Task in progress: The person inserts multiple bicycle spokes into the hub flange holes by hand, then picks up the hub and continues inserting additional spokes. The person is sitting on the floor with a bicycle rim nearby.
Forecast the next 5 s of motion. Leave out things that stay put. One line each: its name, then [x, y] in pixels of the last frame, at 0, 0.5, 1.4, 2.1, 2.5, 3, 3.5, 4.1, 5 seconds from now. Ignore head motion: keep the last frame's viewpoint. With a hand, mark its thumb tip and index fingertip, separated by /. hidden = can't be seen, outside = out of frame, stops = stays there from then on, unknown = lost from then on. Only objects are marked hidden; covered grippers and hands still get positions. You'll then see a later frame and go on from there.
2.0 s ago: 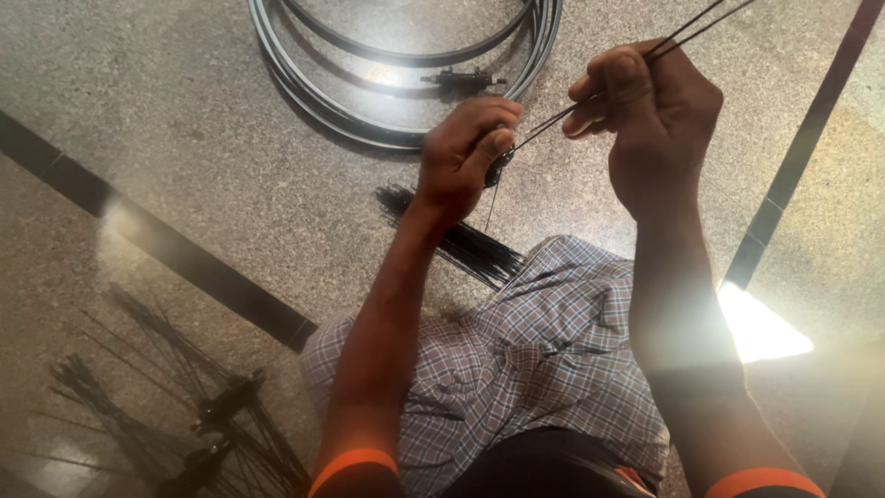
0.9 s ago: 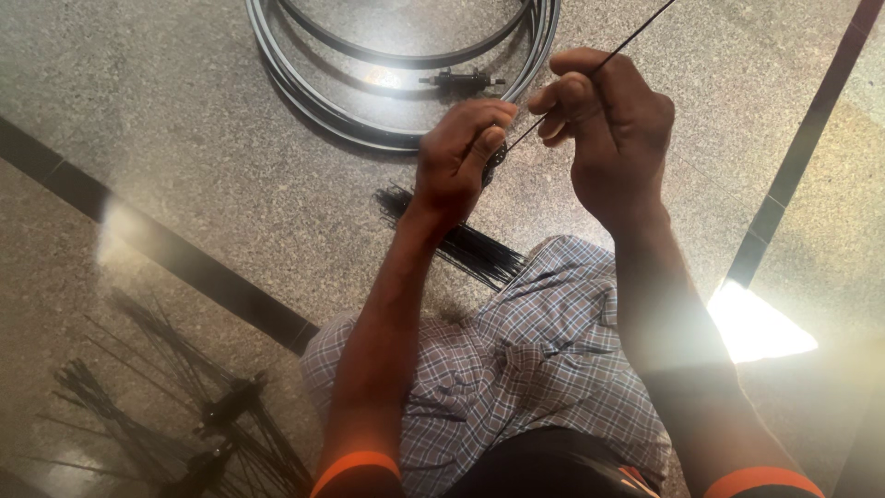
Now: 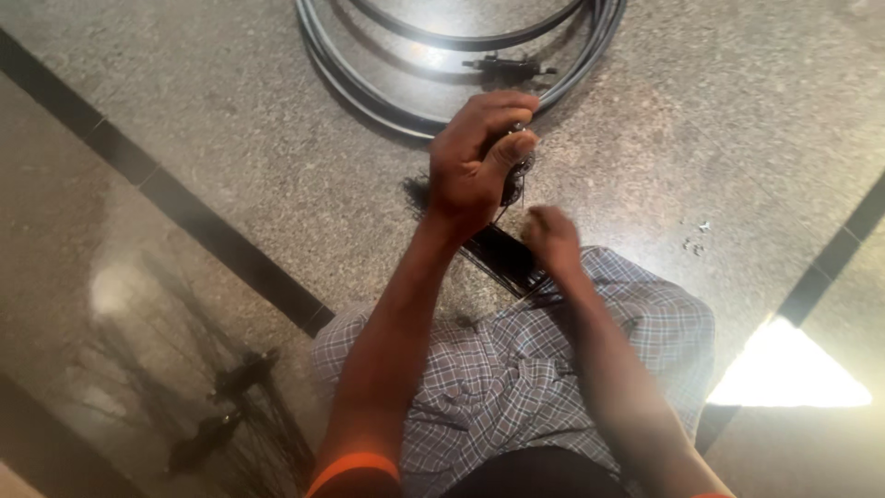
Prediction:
black bicycle hub with spokes: [514, 166] [502, 150] [522, 170] [524, 173] [522, 177] [518, 178] [524, 178] [532, 181] [520, 136]
left hand: [528, 136]/[527, 119] [506, 125]/[515, 119] [538, 145]/[546, 140] [539, 145]/[548, 137] [532, 144]/[544, 139] [532, 142]/[536, 135] [544, 142]/[545, 140] [556, 149]/[555, 142] [529, 142]/[521, 108]
right hand: [526, 213]/[526, 205] [499, 228]/[504, 229] [604, 134]/[615, 127] [558, 143]/[567, 135] [502, 207]/[544, 129] [491, 208]/[512, 142] [497, 210]/[516, 151] [509, 204]/[519, 155] [504, 205]/[514, 179]

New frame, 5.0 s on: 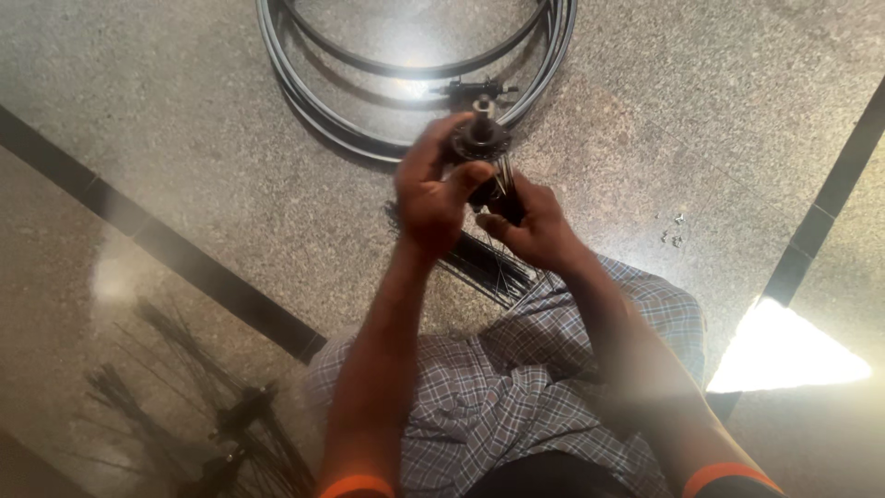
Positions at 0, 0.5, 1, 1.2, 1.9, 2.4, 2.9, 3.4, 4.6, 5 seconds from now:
black bicycle hub with spokes: [483, 149] [533, 142] [562, 170] [557, 203] [535, 262] [481, 197] [470, 191] [466, 197] [475, 214] [469, 212]
left hand: [484, 158]/[476, 124] [525, 222]/[522, 158] [409, 147]/[413, 170] [403, 108]/[405, 140] [552, 93]/[568, 73] [466, 140]/[495, 152] [435, 146]/[437, 159] [449, 145]/[446, 157] [451, 137]/[438, 163] [444, 142]/[437, 164]
right hand: [481, 217]/[487, 191] [520, 184]/[528, 157] [572, 188]/[566, 149] [559, 215]/[556, 166] [550, 151]/[534, 162] [491, 148]/[468, 158] [526, 162]/[519, 157] [540, 172]/[515, 178] [543, 191]/[535, 191] [531, 211]/[521, 209]

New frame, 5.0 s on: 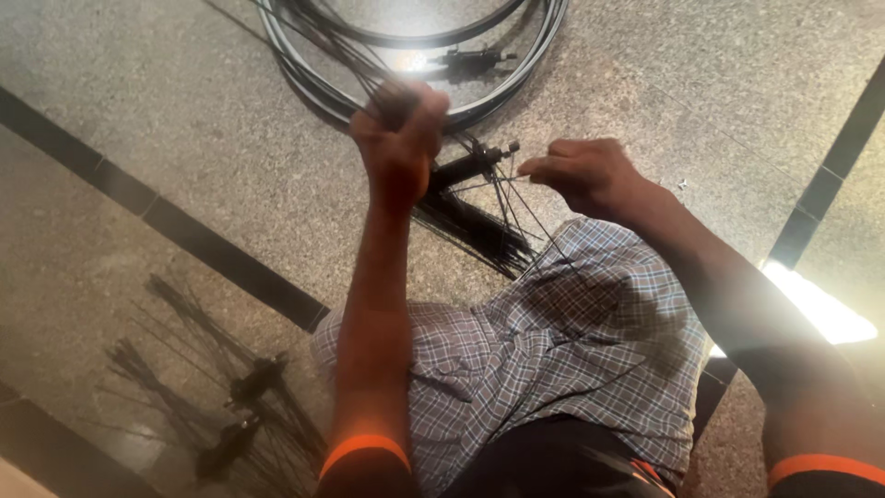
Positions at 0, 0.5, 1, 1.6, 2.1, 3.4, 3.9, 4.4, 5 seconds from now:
black bicycle hub with spokes: [463, 167] [462, 173] [477, 169] [482, 170] [491, 175] [487, 178] [486, 166] [475, 175] [520, 236]
left hand: [436, 95]/[429, 118] [451, 101]/[441, 123] [474, 100]/[470, 116] [443, 67]/[441, 95] [461, 70]/[457, 78] [497, 98]/[489, 111] [439, 73]/[475, 77] [458, 87]/[476, 62] [551, 142]/[542, 130]
right hand: [530, 176]/[520, 175] [538, 192]/[520, 180] [558, 149]/[544, 157] [547, 167]/[538, 171] [548, 186]/[539, 184] [541, 160]/[528, 156] [531, 74]/[508, 83] [478, 81]/[467, 100] [528, 48]/[514, 78]

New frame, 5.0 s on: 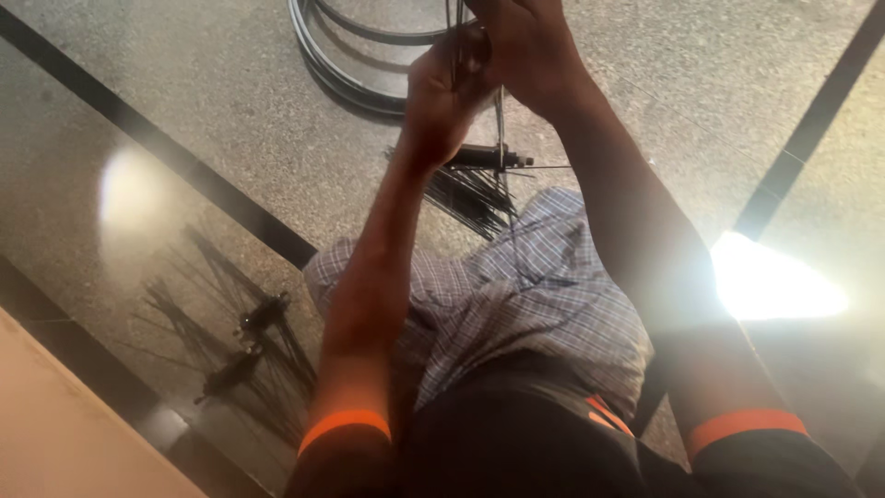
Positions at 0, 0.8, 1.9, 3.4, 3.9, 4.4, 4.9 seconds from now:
black bicycle hub with spokes: [481, 158] [498, 125] [472, 98] [378, 83] [369, 69] [346, 33] [343, 32]
left hand: [500, 65]/[498, 65] [435, 2]/[451, 8] outside outside/[339, 13] [313, 12]/[333, 17] outside/[312, 3] outside/[312, 4]
right hand: outside/[473, 20] [565, 149]/[559, 154] [487, 154]/[487, 114] [456, 82]/[453, 93] [497, 169]/[488, 152] [454, 187]/[459, 158] [426, 203]/[440, 160]

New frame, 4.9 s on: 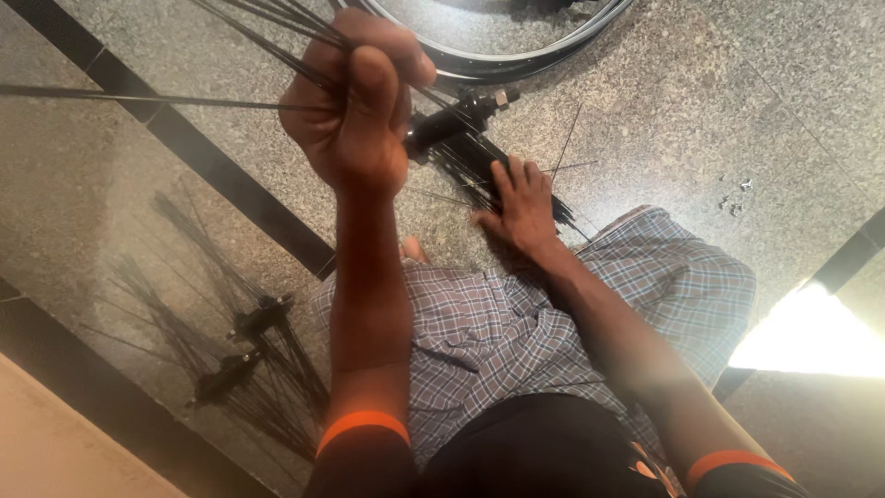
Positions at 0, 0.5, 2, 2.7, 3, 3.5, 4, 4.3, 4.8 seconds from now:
black bicycle hub with spokes: [449, 123] [423, 146] [445, 158] [458, 150] [458, 156] [456, 189] [461, 187] [466, 179] [473, 183]
handful of black spokes: hidden hidden [539, 190] [703, 92] [636, 99] [679, 211] [647, 231] [643, 213] [628, 193]
left hand: [360, 68]/[402, 66] [316, 88]/[364, 79] [310, 98]/[378, 108] [270, 75]/[348, 95] [290, 71]/[360, 97] [295, 80]/[359, 121] [322, 77]/[383, 111] [332, 65]/[389, 98] [337, 65]/[397, 94]
right hand: [472, 218]/[496, 167] [501, 179]/[510, 172] [514, 174]/[517, 165] [664, 97]/[646, 97] [620, 110]/[614, 123] [683, 221]/[673, 177] [606, 225]/[609, 188] [606, 207]/[599, 171] [567, 184]/[561, 160]

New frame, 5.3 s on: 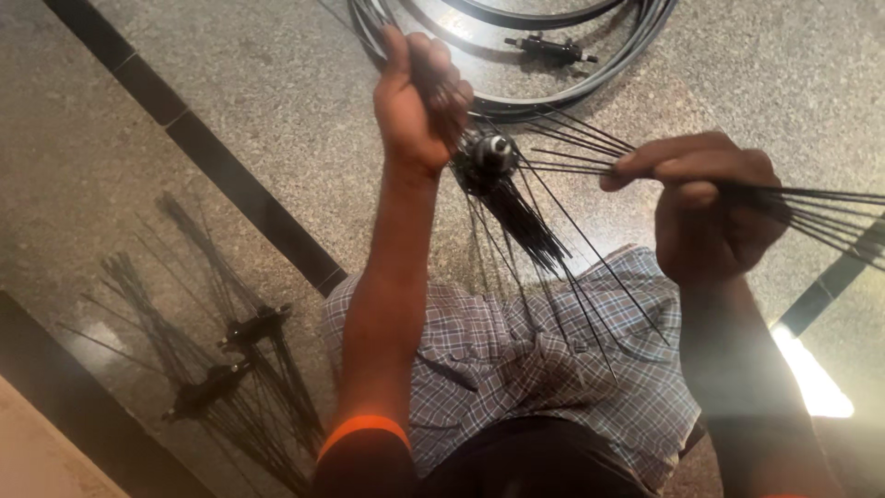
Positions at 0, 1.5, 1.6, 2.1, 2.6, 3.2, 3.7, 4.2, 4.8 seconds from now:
black bicycle hub with spokes: [485, 158] [503, 152] [510, 143] [521, 139] [518, 134] [528, 141] [534, 141] [532, 143] [538, 139]
handful of black spokes: [712, 191] [678, 157] [776, 124] [724, 202] [713, 205] [726, 188] [733, 174] [678, 205] [719, 238]
left hand: [382, 32]/[424, 54] [370, 38]/[417, 62] [365, 45]/[416, 62] [365, 61]/[416, 73] [363, 58]/[415, 68] [378, 60]/[430, 74] [385, 59]/[439, 76] [377, 61]/[430, 74] [380, 64]/[439, 81]
right hand: [698, 196]/[659, 172] [630, 140]/[610, 141] [708, 140]/[687, 152] [683, 190]/[648, 175] [680, 187]/[649, 170] [696, 176]/[656, 166] [687, 160]/[654, 156] [620, 193]/[614, 195] [676, 226]/[654, 208]

